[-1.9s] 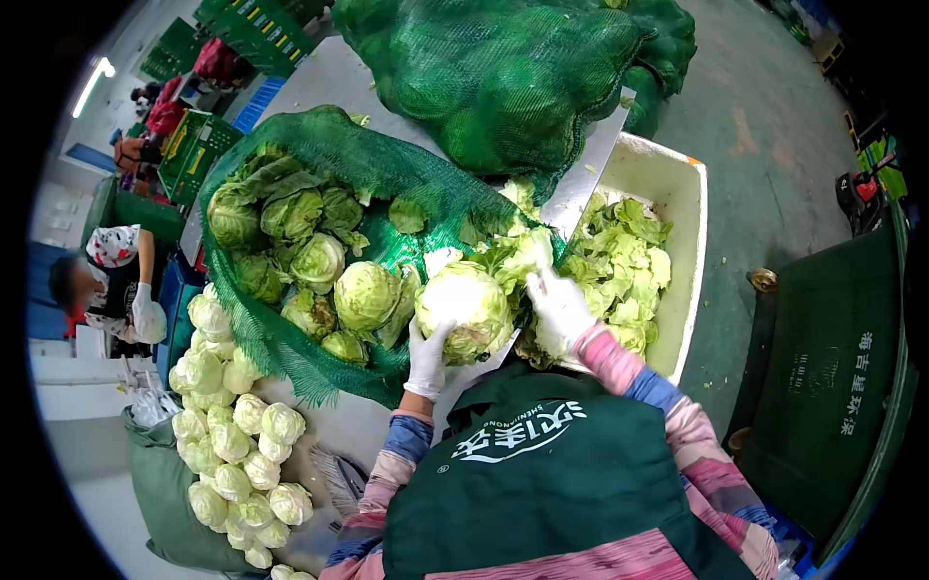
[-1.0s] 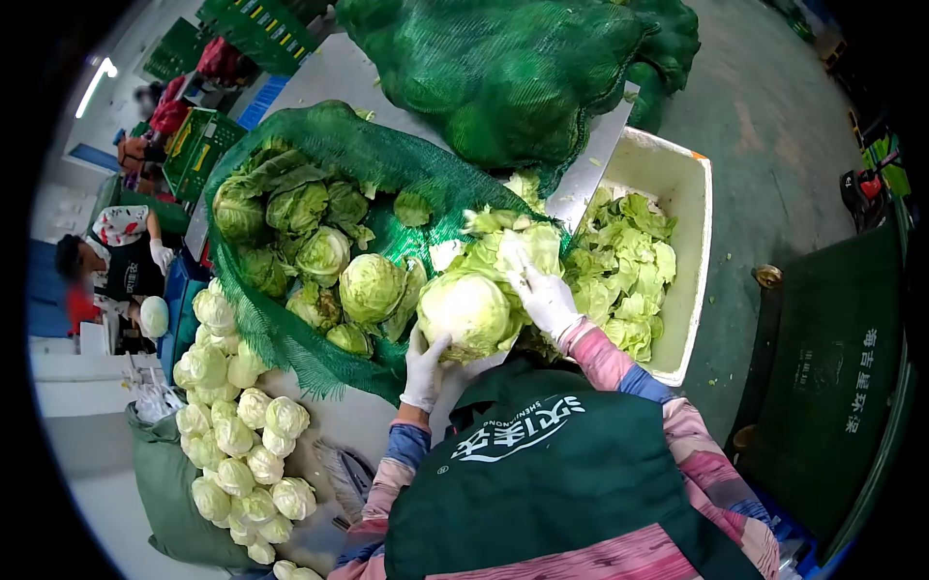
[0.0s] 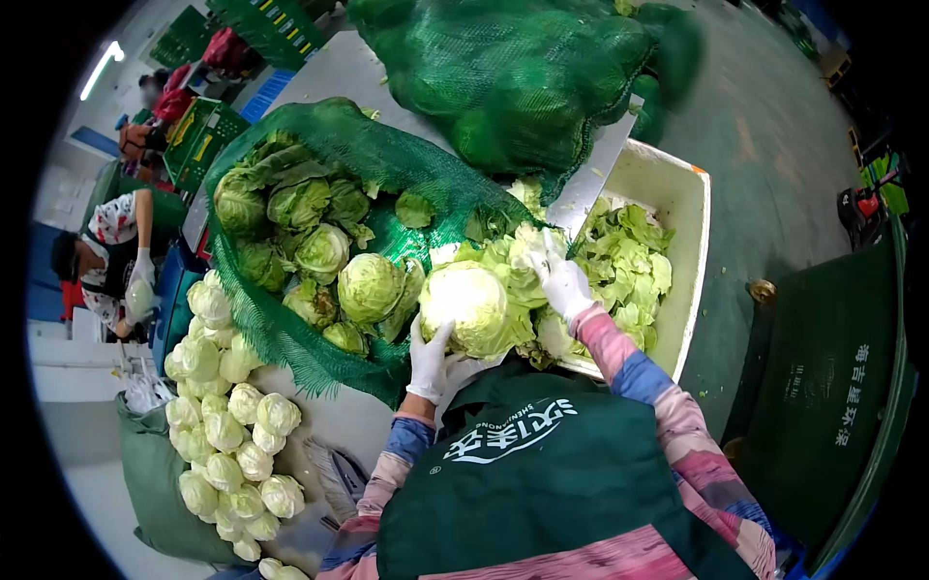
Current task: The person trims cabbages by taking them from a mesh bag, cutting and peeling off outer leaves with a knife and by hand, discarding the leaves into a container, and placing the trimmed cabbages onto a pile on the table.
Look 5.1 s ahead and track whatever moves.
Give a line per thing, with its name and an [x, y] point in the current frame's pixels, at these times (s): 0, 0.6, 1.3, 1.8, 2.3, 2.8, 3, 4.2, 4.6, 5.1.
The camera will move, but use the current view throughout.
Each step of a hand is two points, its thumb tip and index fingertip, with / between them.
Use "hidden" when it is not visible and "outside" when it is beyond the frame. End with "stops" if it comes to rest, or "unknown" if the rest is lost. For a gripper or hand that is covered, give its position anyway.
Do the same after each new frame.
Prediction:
large pale green cabbage: [464, 306] [486, 301] [475, 304] [462, 308] [516, 297] [530, 290] [516, 294] [518, 302] [506, 302] [501, 309]
small knife: [547, 249] [480, 280] [515, 237] [527, 257] [507, 268] [552, 222] [572, 229] [562, 233] [534, 261] [527, 272]
left hand: [454, 320]/[430, 308] [485, 298]/[456, 272] [463, 315]/[424, 315] [458, 312]/[433, 314] [524, 315]/[492, 258] [535, 314]/[498, 256] [512, 327]/[483, 265] [533, 336]/[479, 279] [523, 339]/[469, 282] [517, 344]/[465, 287]
right hand: [531, 260]/[543, 234] [501, 286]/[490, 249] [505, 247]/[525, 239] [512, 274]/[526, 271] [531, 280]/[526, 242] [552, 233]/[561, 230] [569, 235]/[578, 227] [561, 240]/[567, 231] [528, 274]/[534, 258] [519, 276]/[539, 274]

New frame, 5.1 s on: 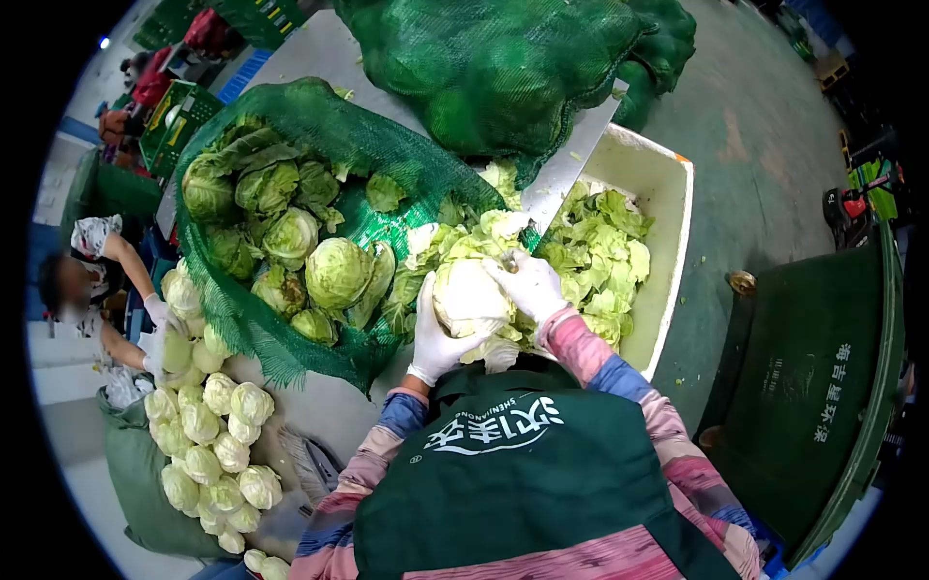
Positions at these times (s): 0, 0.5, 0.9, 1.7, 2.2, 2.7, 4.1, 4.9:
large pale green cabbage: [470, 297] [472, 298] [474, 300] [470, 299] [475, 299] [432, 300] [418, 299] [454, 304]
small knife: [498, 258] [539, 257] [481, 291] [502, 252] [511, 246] [468, 255] [523, 250] [486, 280]
left hand: [486, 333]/[433, 274] [483, 334]/[435, 277] [489, 332]/[436, 275] [484, 333]/[435, 276] [485, 339]/[436, 279] [458, 338]/[425, 275] [364, 306]/[417, 284] [418, 298]/[451, 305]
right hand: [488, 263]/[510, 261] [526, 267]/[543, 263] [502, 303]/[498, 262] [499, 264]/[517, 238] [498, 269]/[519, 262] [472, 301]/[486, 274] [501, 281]/[522, 223] [478, 303]/[497, 286]

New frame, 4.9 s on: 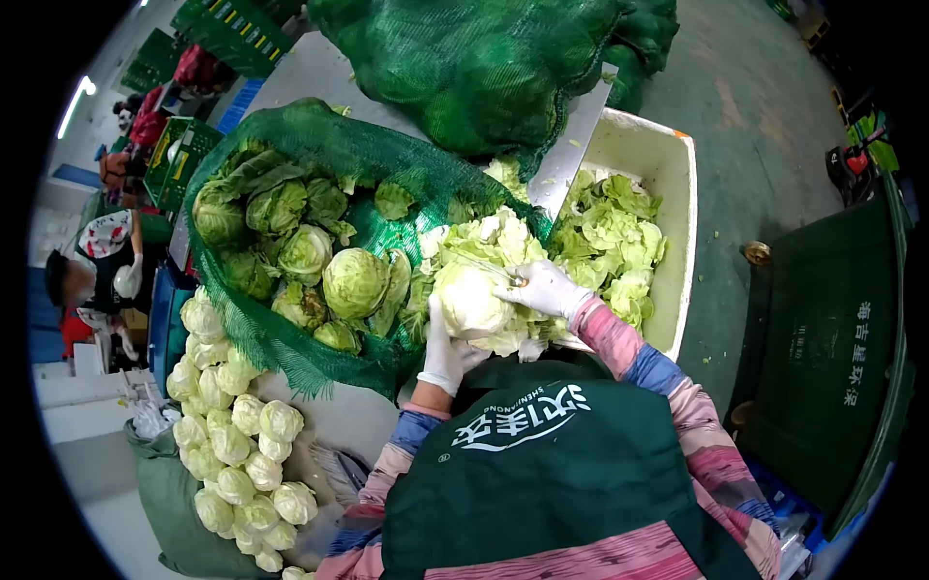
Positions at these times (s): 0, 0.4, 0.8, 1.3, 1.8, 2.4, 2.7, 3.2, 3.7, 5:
large pale green cabbage: [472, 300] [447, 300] [436, 290] [459, 301] [454, 332] [438, 319] [308, 362] [217, 410] stops
small green cabbage: [356, 283] [356, 283] [356, 283] [356, 283] [356, 283] [356, 283] [356, 283] [356, 283] [355, 282] [486, 269]
small knife: [501, 273] [567, 235] [440, 279] [534, 186] [485, 237] [502, 267] [553, 273] [511, 266] [563, 265] [521, 266]
left hand: [436, 298]/[469, 302] [414, 296]/[427, 289] [397, 294]/[431, 281] [401, 305]/[433, 279] [395, 315]/[434, 295] [464, 351]/[464, 318] [325, 380]/[326, 347] [212, 442]/[221, 419] [337, 267]/[322, 278] [501, 290]/[461, 242]
right hand: [495, 296]/[512, 278] [568, 244]/[575, 239] [456, 319]/[464, 236] [541, 220]/[548, 209] [482, 272]/[493, 256] [499, 286]/[499, 276] [557, 284]/[558, 276] [520, 297]/[520, 281] [557, 295]/[559, 256] [529, 288]/[536, 276]

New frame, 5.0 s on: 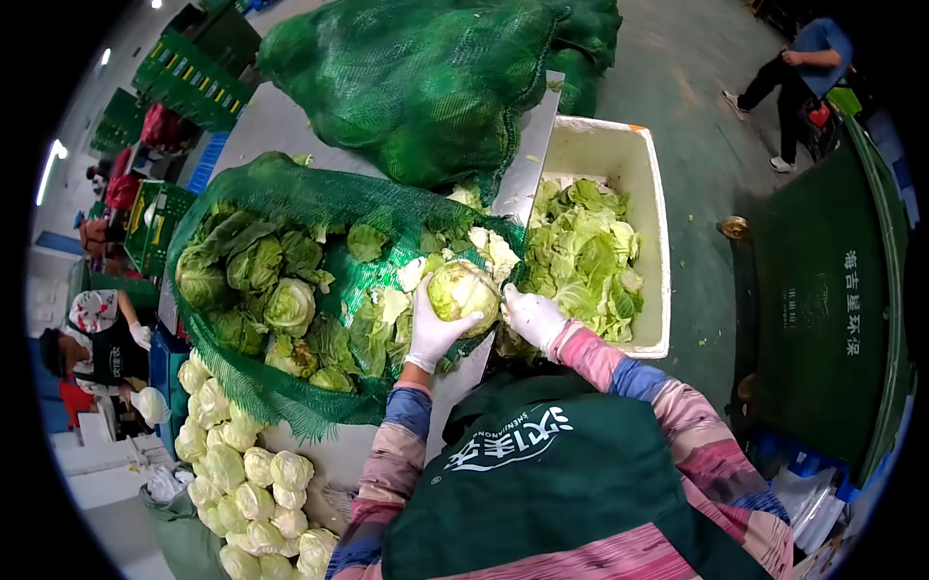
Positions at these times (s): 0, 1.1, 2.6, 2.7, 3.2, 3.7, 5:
small green cabbage: [462, 297] [453, 318] [451, 322] [458, 329] [455, 321] [438, 318] [445, 312]
small knife: [495, 289] [482, 283] [442, 308] [456, 267] [464, 287] [434, 315] [443, 285]
left hand: [478, 316]/[433, 275] [451, 314]/[420, 312] [443, 326]/[426, 307] [454, 342]/[431, 311] [436, 317]/[402, 295] [460, 328]/[412, 308] [472, 313]/[415, 298]
right hand: [506, 309]/[511, 296] [483, 296]/[478, 271] [461, 305]/[449, 280] [464, 280]/[464, 265] [462, 301]/[460, 284] [450, 327]/[446, 284] [461, 299]/[471, 271]

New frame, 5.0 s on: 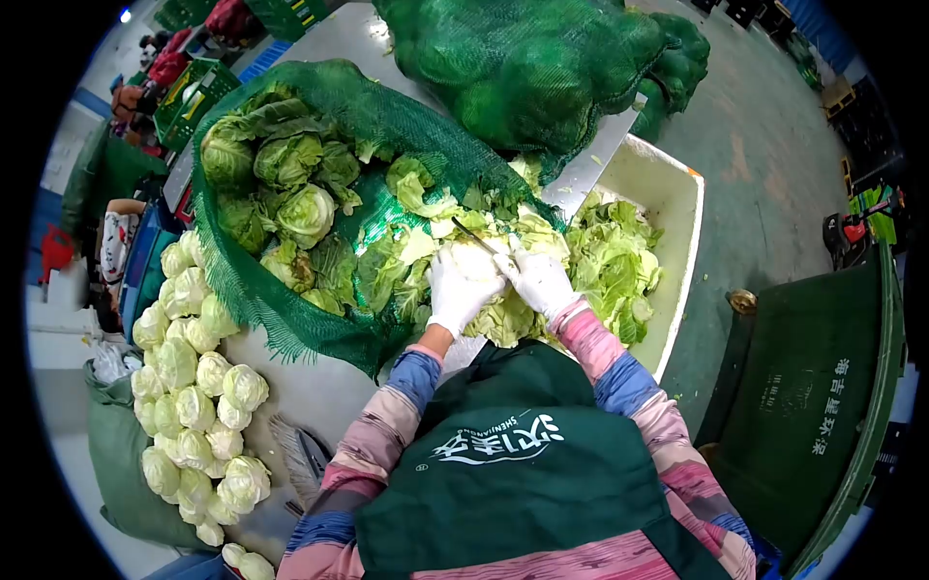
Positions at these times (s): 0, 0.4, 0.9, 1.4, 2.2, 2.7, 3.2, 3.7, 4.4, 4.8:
small green cabbage: [470, 271] [485, 275] [491, 270] [493, 276] [507, 290] [474, 286] [426, 279] [464, 275] [425, 307] [377, 350]
small knife: [482, 242] [536, 229] [490, 256] [541, 213] [529, 236] [507, 248] [523, 261] [472, 289] [513, 271] [563, 293]
left hand: [501, 280]/[447, 246] [499, 300]/[451, 248] [503, 296]/[475, 249] [497, 313]/[465, 247] [521, 316]/[483, 250] [489, 304]/[457, 261] [388, 276]/[421, 264] [415, 268]/[458, 250] [393, 297]/[440, 277] [368, 320]/[401, 299]
right hand: [498, 260]/[513, 238] [531, 235]/[539, 232] [513, 269]/[502, 226] [534, 226]/[541, 225] [518, 254]/[531, 246] [500, 272]/[508, 263] [516, 267]/[530, 250] [484, 319]/[500, 261] [502, 292]/[512, 257] [561, 311]/[570, 274]

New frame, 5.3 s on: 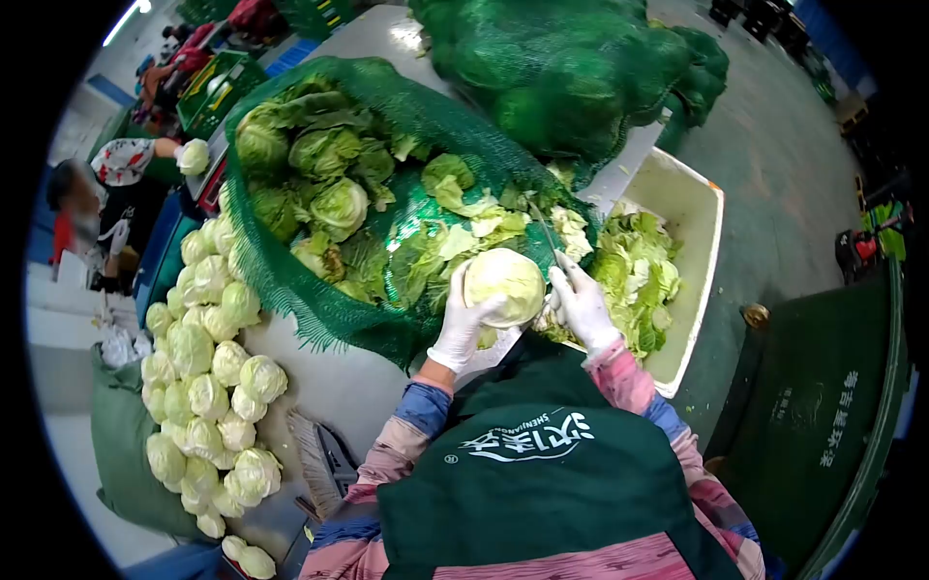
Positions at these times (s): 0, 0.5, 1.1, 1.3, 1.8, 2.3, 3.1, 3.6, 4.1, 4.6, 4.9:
small green cabbage: [504, 287] [518, 283] [508, 303] [494, 309] [497, 319] [495, 312] [501, 314] [499, 318] [495, 315] [519, 336] [495, 334]
small knife: [549, 236] [519, 277] [610, 270] [575, 267] [573, 271] [496, 313] [559, 288] [526, 294] [517, 275] [518, 276] [584, 286]
left hand: [500, 297]/[482, 262] [537, 310]/[504, 254] [517, 338]/[481, 281] [507, 347]/[467, 290] [504, 355]/[466, 296] [508, 346]/[469, 295] [510, 350]/[468, 299] [505, 355]/[472, 296] [507, 334]/[475, 292] [528, 362]/[502, 301] [502, 348]/[478, 302]
right hand: [549, 276]/[551, 259] [532, 298]/[547, 260] [603, 270]/[611, 260] [564, 280]/[587, 249] [562, 291]/[573, 280] [515, 333]/[518, 295] [567, 297]/[566, 283] [525, 295]/[531, 294] [515, 296]/[522, 294] [513, 302]/[529, 284] [572, 306]/[583, 298]

